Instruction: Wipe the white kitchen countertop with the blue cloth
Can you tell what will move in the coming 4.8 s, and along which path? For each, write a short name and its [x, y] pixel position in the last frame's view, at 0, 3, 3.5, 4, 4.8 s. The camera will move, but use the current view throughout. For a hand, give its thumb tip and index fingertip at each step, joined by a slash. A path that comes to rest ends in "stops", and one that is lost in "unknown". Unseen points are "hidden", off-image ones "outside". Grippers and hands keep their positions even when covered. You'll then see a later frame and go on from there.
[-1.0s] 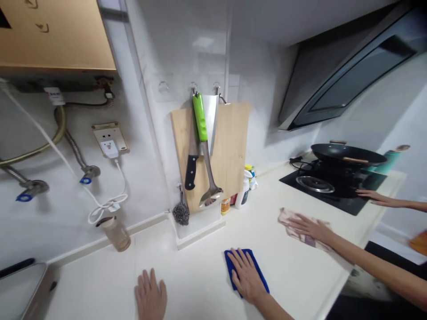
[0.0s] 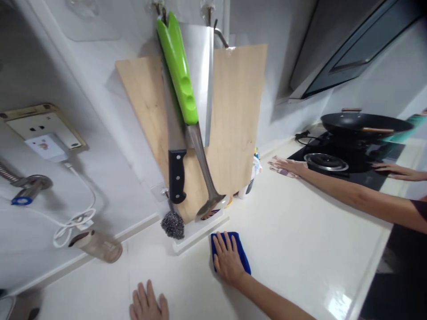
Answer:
blue cloth: [230, 252] [256, 217] [246, 210] [247, 235] [244, 245]
right hand: [217, 257]/[214, 237] [244, 215]/[243, 203] [235, 206]/[236, 196] [233, 233]/[233, 219] [232, 245]/[230, 229]

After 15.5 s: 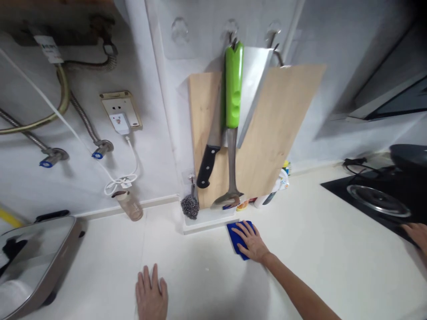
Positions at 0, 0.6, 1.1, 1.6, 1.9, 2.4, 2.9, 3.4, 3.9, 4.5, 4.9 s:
blue cloth: [242, 239] [191, 260] [172, 231] [171, 216] [171, 246] [256, 251] [302, 318] outside outside outside outside
left hand: [160, 281]/[155, 266] [160, 283]/[155, 267] [158, 287]/[155, 268] [158, 289]/[154, 269] [156, 285]/[151, 268] [159, 280]/[152, 266] [165, 278]/[155, 264] [177, 290]/[175, 273] [224, 316]/[227, 307] outside/[221, 313] outside/[227, 319]
right hand: [239, 245]/[233, 229] [178, 275]/[180, 249] [162, 240]/[163, 225] [162, 223]/[164, 209] [159, 262]/[159, 241] [250, 258]/[246, 238] outside/[286, 292] outside/[239, 304] outside/[254, 311] outside outside

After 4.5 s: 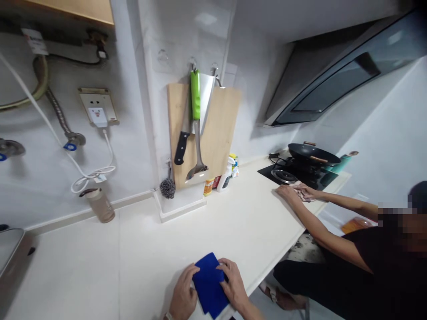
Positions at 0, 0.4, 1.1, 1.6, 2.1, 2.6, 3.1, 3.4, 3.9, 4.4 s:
blue cloth: [211, 284] [214, 279] [193, 272] [192, 271] [195, 270] [197, 270] [195, 274] [200, 255] [190, 285] [188, 272]
left hand: [190, 290]/[199, 269] [203, 277]/[204, 267] [164, 269]/[163, 261] [167, 305]/[174, 289] [169, 286]/[173, 281] [166, 285]/[171, 277] [169, 269]/[170, 268] [173, 253]/[174, 253] [162, 283]/[176, 273] [176, 281]/[174, 277]
right hand: [221, 278]/[216, 269] [216, 273]/[206, 264] [216, 258]/[214, 245] [215, 270]/[211, 267] [220, 261]/[213, 257] [221, 248]/[218, 242] [211, 251]/[213, 250] [222, 240]/[222, 236] outside [182, 260]/[176, 254]

